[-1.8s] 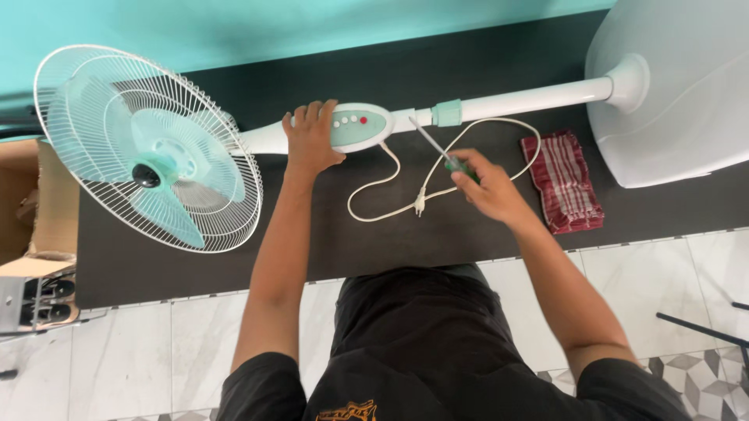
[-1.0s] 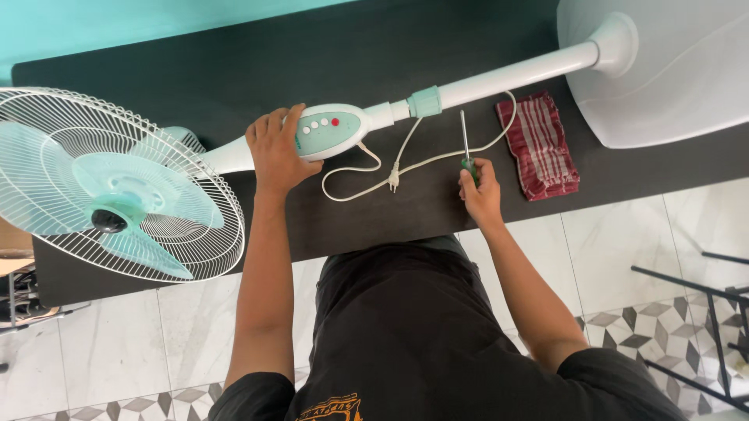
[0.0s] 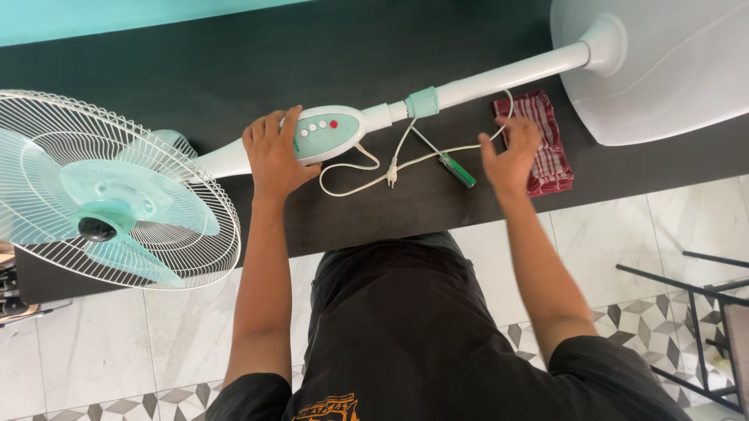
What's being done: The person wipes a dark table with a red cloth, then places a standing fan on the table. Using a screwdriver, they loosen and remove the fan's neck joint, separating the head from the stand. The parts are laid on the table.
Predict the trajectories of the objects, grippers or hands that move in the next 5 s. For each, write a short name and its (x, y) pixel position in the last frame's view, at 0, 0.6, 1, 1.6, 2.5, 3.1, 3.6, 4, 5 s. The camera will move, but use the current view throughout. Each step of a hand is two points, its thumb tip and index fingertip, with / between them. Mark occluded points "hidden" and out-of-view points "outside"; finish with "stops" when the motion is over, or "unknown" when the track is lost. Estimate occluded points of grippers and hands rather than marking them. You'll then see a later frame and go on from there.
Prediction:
left hand: (315, 158)/(298, 107) (322, 162)/(279, 108) (300, 177)/(277, 168) (205, 169)/(208, 128) (198, 153)/(215, 135) (206, 154)/(218, 143) (214, 155)/(226, 142) (199, 163)/(209, 134) (171, 155)/(190, 139)
right hand: (478, 136)/(495, 117) (481, 88)/(478, 74) (480, 87)/(478, 75) (479, 97)/(477, 72) (466, 79)/(476, 72) (474, 97)/(472, 77) (473, 98)/(473, 85) (484, 89)/(485, 71) (561, 65)/(559, 65)

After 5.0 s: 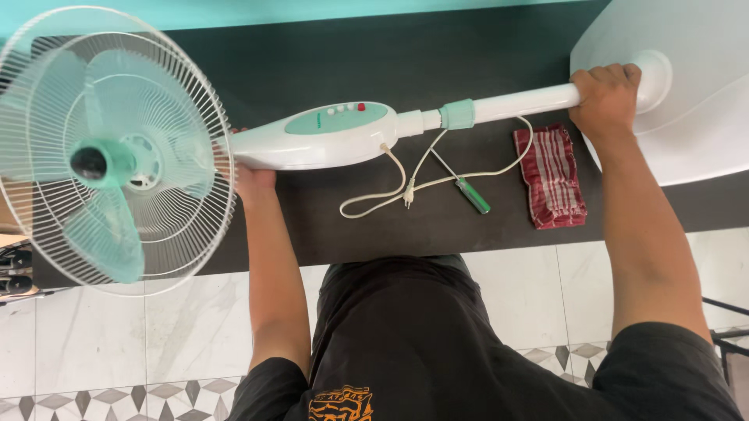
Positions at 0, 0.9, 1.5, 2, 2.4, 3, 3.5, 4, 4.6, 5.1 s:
green-handled screwdriver: (462, 182) (462, 182) (462, 182) (462, 182) (462, 182) (465, 191) (435, 198) (428, 194) stops
left hand: (210, 147)/(229, 134) (232, 145)/(238, 140) (241, 142)/(254, 126) (242, 143)/(258, 129) (294, 174)/(300, 179) (389, 152)/(402, 112) (387, 143)/(398, 116) (386, 145)/(396, 117) (381, 147)/(397, 116) (391, 146)/(398, 120)
right hand: (584, 95)/(582, 94) (585, 115)/(565, 99) (578, 111)/(565, 99) (575, 101)/(568, 88) (567, 124)/(568, 87) (468, 204)/(477, 194) (438, 204)/(427, 204) (433, 203)/(420, 205) (433, 201)/(418, 200) (427, 197)/(413, 202)

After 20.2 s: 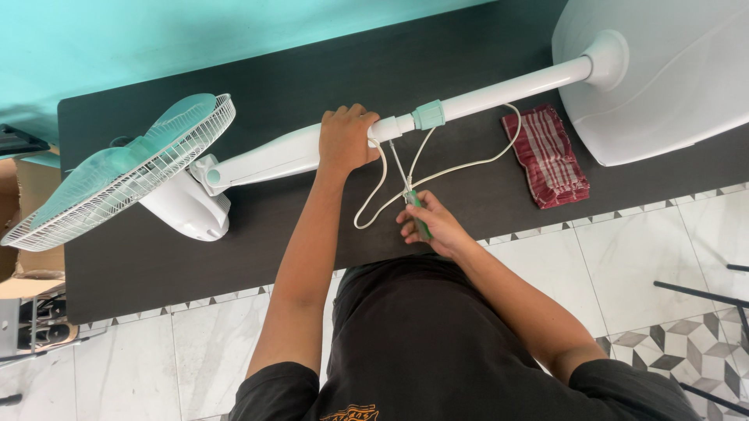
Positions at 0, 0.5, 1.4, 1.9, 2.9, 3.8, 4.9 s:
right hand: (410, 205)/(413, 205) (412, 202)/(397, 207) (408, 201)/(404, 205) (412, 200)/(400, 205) (411, 199)/(395, 204) (408, 198)/(407, 202) (405, 197)/(405, 201)

